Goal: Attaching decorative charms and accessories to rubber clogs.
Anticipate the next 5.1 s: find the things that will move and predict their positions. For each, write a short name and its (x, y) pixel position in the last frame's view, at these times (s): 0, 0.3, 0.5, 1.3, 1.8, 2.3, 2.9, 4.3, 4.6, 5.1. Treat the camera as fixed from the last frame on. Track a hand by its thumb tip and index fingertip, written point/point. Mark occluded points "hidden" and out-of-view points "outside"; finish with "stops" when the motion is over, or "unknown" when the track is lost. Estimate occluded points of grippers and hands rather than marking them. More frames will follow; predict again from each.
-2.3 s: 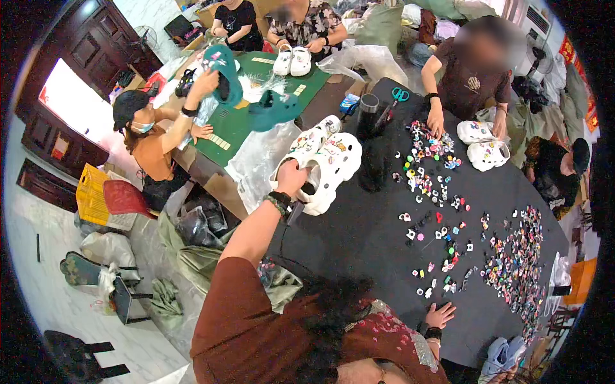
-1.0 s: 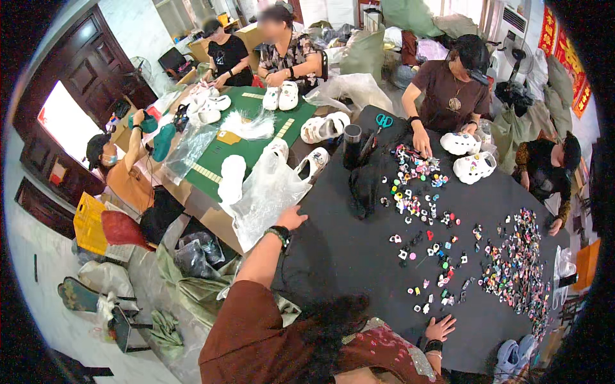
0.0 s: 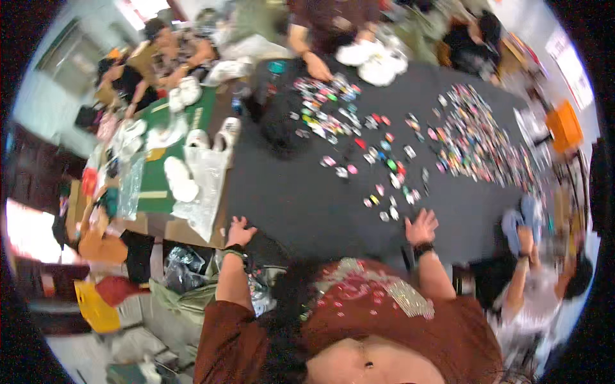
clear plastic bag with label: hidden hidden hidden (226, 277) (226, 277) (226, 264) hidden (181, 225) (285, 198) (296, 202)
black clog with red and pink charms: hidden hidden hidden hidden hidden hidden hidden hidden (279, 207) (293, 214)
left hand: (255, 230)/(243, 216) (260, 228)/(249, 217) (259, 227)/(249, 216) (234, 236)/(235, 232) (257, 303)/(261, 304) (232, 265)/(222, 265) (243, 259)/(241, 262) (146, 255)/(148, 255) (290, 239)/(291, 238) (311, 249)/(316, 251)
right hand: (407, 221)/(426, 209) (410, 225)/(429, 213) (408, 223)/(429, 210) (375, 209)/(375, 202) (305, 229)/(290, 206) (295, 248)/(286, 212) (292, 252)/(286, 219) (326, 230)/(322, 217) (356, 232)/(354, 220) (342, 223)/(342, 231)

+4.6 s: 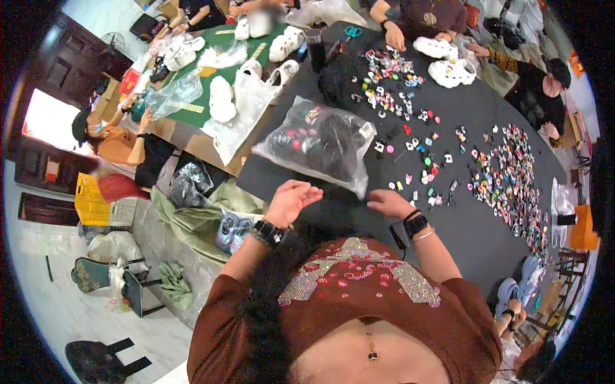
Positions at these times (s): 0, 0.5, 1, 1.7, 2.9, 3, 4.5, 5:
clear plastic bag with label: (317, 144) (325, 151) (326, 151) (322, 154) (321, 156) (324, 155) (325, 156) (321, 152)
black clog with red and pink charms: (307, 150) (319, 162) (319, 162) (312, 165) (307, 162) (305, 162) (303, 165) (298, 160)
black clog with multicolored charms: (329, 129) (335, 136) (336, 135) (335, 140) (335, 146) (337, 148) (336, 147) (331, 144)
left hand: (306, 185)/(307, 185) (321, 205)/(324, 209) (346, 201)/(345, 210) (334, 206)/(336, 209) (328, 198)/(320, 190) (330, 205)/(327, 192) (329, 192)/(324, 193) (333, 195)/(325, 197)
right hand: (369, 207)/(371, 196) (359, 193)/(356, 201) (357, 188)/(354, 195) (345, 194)/(343, 199) (351, 191)/(350, 195) (345, 193)/(344, 195) (324, 184)/(327, 165) (314, 182)/(326, 166)

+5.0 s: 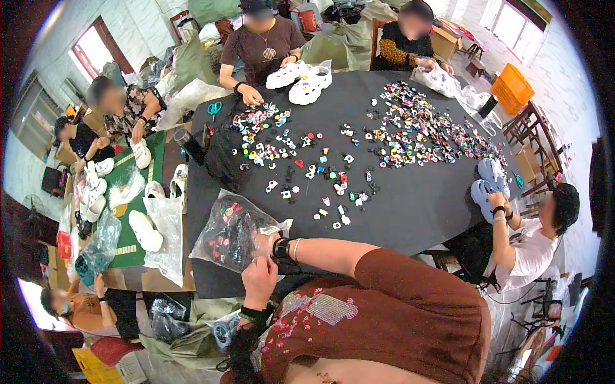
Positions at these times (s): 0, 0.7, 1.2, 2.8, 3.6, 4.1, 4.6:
clear plastic bag with label: (238, 233) (239, 235) (268, 243) (234, 255) (212, 264) (217, 259) (216, 266)
black clog with red and pink charms: (229, 250) (232, 247) (268, 264) (301, 251) (324, 231) (292, 230) (258, 236)
black clog with multicolored charms: (244, 220) (247, 220) (263, 231) (294, 223) (308, 195) (300, 188) (286, 209)
round yellow and white charm: hidden hidden hidden hidden (288, 200) (284, 188) (276, 205)
left hand: (271, 260)/(266, 265) (249, 264)/(246, 264) (211, 257)/(206, 256) (184, 274)/(186, 276) (162, 294)/(166, 294) (195, 294)/(201, 294) (197, 285)/(210, 286)
right hand: (254, 257)/(255, 238) (259, 247)/(257, 237) (292, 245)/(286, 238) (329, 227)/(321, 221) (340, 214)/(337, 205) (321, 223)/(323, 214) (282, 246)/(296, 242)

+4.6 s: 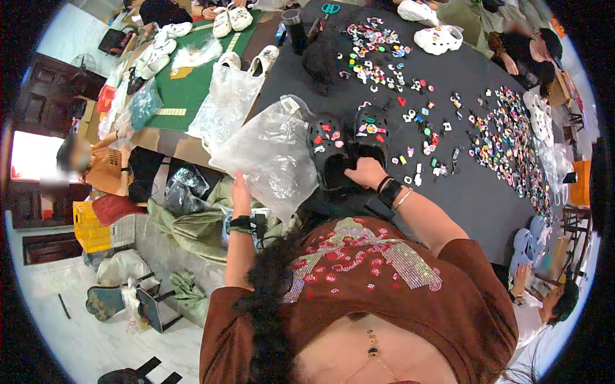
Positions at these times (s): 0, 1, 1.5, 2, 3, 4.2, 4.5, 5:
clear plastic bag with label: (269, 158) (258, 140) stops
black clog with red and pink charms: (329, 149) (312, 138) (313, 137) (305, 135) stops
black clog with multicolored charms: (370, 137) (349, 158) (349, 158) (327, 170) (324, 174) stops
round yellow and white charm: (372, 129) (362, 147) (362, 147) (338, 167) (334, 169) hidden hidden (333, 167)
small pink charm: hidden (356, 141) (356, 141) (356, 141) (332, 159) stops
left hand: (238, 170)/(249, 176) (321, 171)/(302, 151) (318, 167)/(311, 158) (295, 163)/(294, 146) (330, 171)/(332, 164) stops
right hand: (347, 170)/(362, 174) (392, 135)/(393, 133) (381, 151)/(383, 140) (370, 174)/(369, 171) (342, 174)/(338, 157) (334, 165)/(338, 152) (333, 166)/(338, 154) (333, 159)/(337, 153)

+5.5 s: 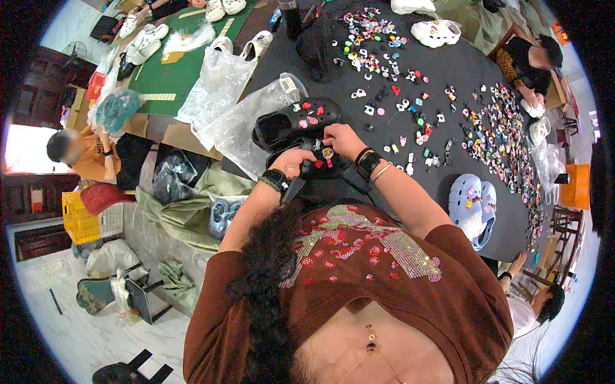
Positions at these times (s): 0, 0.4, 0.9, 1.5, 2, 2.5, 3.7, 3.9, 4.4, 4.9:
right hand: (326, 142)/(328, 138) (326, 140)/(328, 137) (354, 126)/(356, 127) (357, 157)/(366, 151) (328, 174)/(333, 158) (332, 163)/(333, 158) (328, 167)/(331, 160) (332, 164)/(333, 158) (329, 167)/(333, 158) (327, 166)/(336, 154)

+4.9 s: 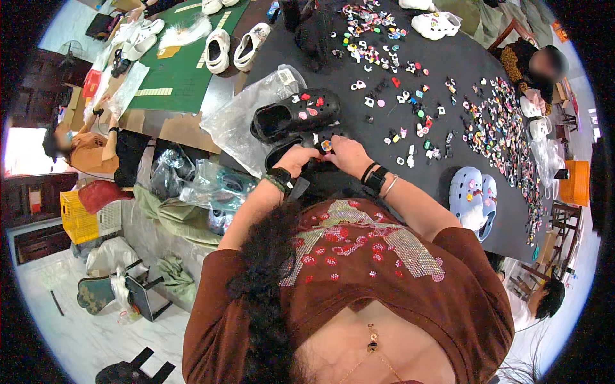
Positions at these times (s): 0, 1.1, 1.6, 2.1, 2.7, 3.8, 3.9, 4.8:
round yellow and white charm: (327, 146) hidden (345, 133) (393, 126) hidden hidden hidden hidden
left hand: (321, 156)/(324, 151) (318, 158)/(325, 145) (321, 158)/(326, 147) (294, 128)/(292, 143) (290, 102)/(297, 107) (310, 116)/(315, 115) (308, 117)/(314, 116) (314, 118)/(317, 117)
right hand: (327, 158)/(336, 146) (329, 147)/(335, 145) (347, 131)/(344, 139) (394, 125)/(393, 123) (343, 119)/(349, 111) (313, 111)/(325, 102) (314, 110)/(325, 104) (328, 128)/(328, 111)

